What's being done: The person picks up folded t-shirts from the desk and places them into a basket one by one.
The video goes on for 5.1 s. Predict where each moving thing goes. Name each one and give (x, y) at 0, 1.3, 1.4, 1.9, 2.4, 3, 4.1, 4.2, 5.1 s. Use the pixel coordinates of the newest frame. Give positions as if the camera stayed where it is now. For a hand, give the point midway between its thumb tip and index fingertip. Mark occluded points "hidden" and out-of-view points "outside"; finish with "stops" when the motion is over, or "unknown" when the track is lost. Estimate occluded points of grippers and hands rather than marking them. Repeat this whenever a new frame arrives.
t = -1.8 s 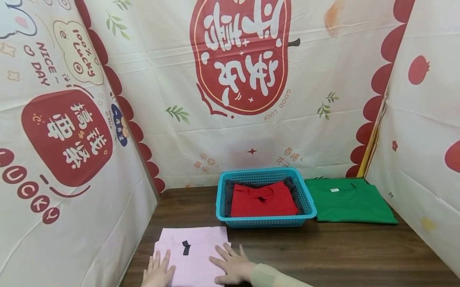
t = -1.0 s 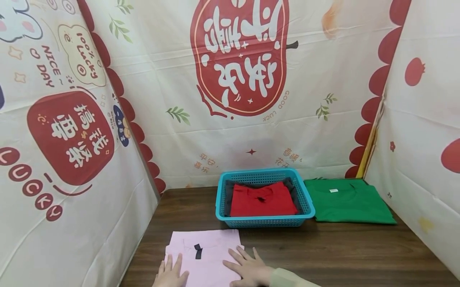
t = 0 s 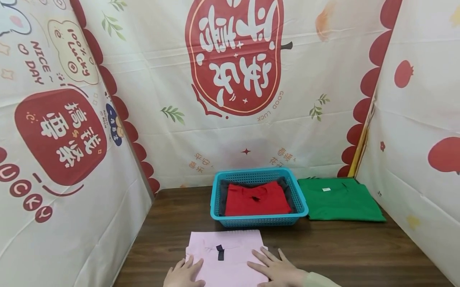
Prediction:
folded pink t-shirt: (225, 261) (263, 261) stops
left hand: (212, 272) (248, 274) (250, 275) (240, 259) (227, 247) (232, 247) (242, 250) (241, 250) (239, 252)
right hand: (258, 273) (299, 271) (301, 271) (302, 247) (314, 245) (305, 245) (301, 250) stops

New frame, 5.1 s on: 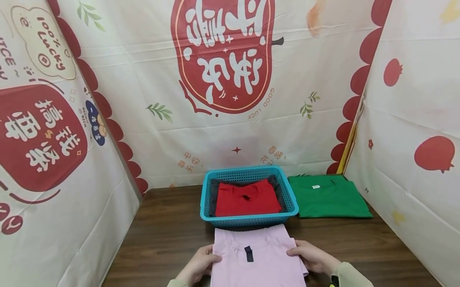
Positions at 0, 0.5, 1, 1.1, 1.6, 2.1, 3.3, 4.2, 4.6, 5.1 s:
folded pink t-shirt: (256, 261) (256, 261) (257, 261) (257, 261) (258, 261) (258, 259) (256, 246) (254, 234) (254, 228) (253, 223)
left hand: (230, 254) (230, 253) (230, 253) (229, 253) (230, 253) (229, 250) (225, 237) (224, 223) (225, 219) (225, 213)
right hand: (290, 250) (291, 249) (293, 250) (293, 250) (295, 250) (297, 248) (293, 232) (290, 219) (290, 214) (289, 207)

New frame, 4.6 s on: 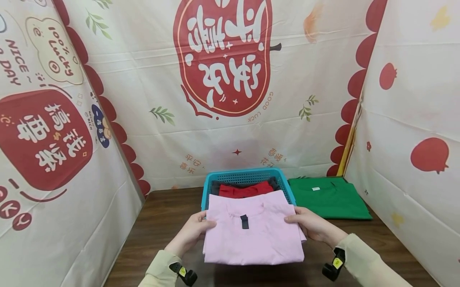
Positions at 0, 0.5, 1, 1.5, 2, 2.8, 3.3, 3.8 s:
folded pink t-shirt: (253, 228) (252, 223) (251, 215) (249, 209) (248, 203) (247, 194) (247, 189) (245, 187)
left hand: (225, 219) (225, 213) (223, 207) (222, 201) (221, 196) (221, 187) (222, 183) (221, 181)
right hand: (289, 214) (287, 208) (286, 201) (283, 195) (281, 191) (281, 182) (280, 177) (279, 176)

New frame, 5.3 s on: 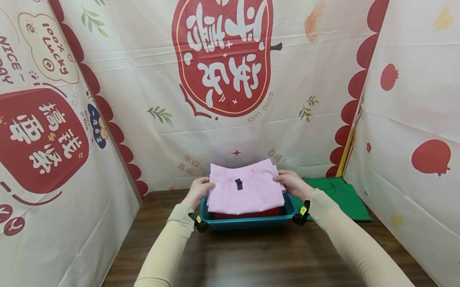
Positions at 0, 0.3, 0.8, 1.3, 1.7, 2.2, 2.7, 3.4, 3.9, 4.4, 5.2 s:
folded pink t-shirt: (245, 189) (245, 190) (245, 193) (246, 193) (246, 195) (246, 196) (246, 197) (246, 198) stops
left hand: (222, 183) (223, 184) (223, 185) (222, 186) (224, 189) (224, 189) (225, 190) (225, 192) stops
right hand: (279, 176) (279, 177) (280, 179) (280, 181) (279, 184) (279, 184) (280, 186) stops

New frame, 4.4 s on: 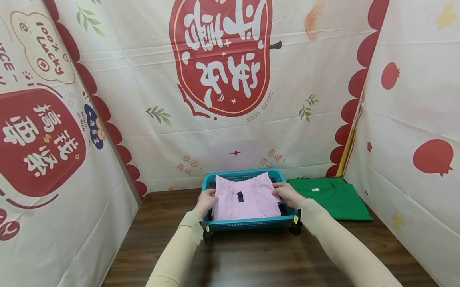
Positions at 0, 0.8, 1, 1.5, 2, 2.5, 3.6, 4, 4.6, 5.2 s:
left hand: (225, 195) (223, 194) (223, 193) (223, 193) (223, 190) (240, 185) (335, 224) (330, 229) (324, 230) (321, 232)
right hand: (279, 189) (280, 188) (281, 188) (282, 187) (282, 185) (301, 173) (348, 208) (347, 214) (346, 218) (347, 219)

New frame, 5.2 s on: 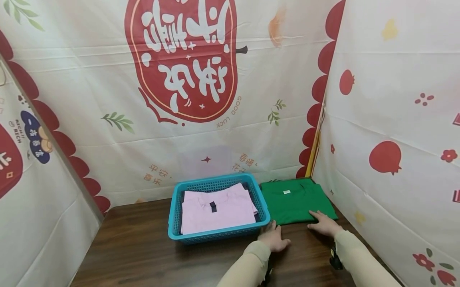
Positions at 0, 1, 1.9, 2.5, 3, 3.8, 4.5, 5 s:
folded green t-shirt: (296, 201) (300, 209) (302, 215) (304, 219) (306, 222) (308, 230) stops
left hand: (293, 234) (296, 244) (297, 252) (297, 259) (299, 264) (301, 274) (304, 242) (302, 247)
right hand: (316, 218) (321, 226) (324, 232) (325, 237) (327, 241) (329, 249) (317, 223) (316, 226)

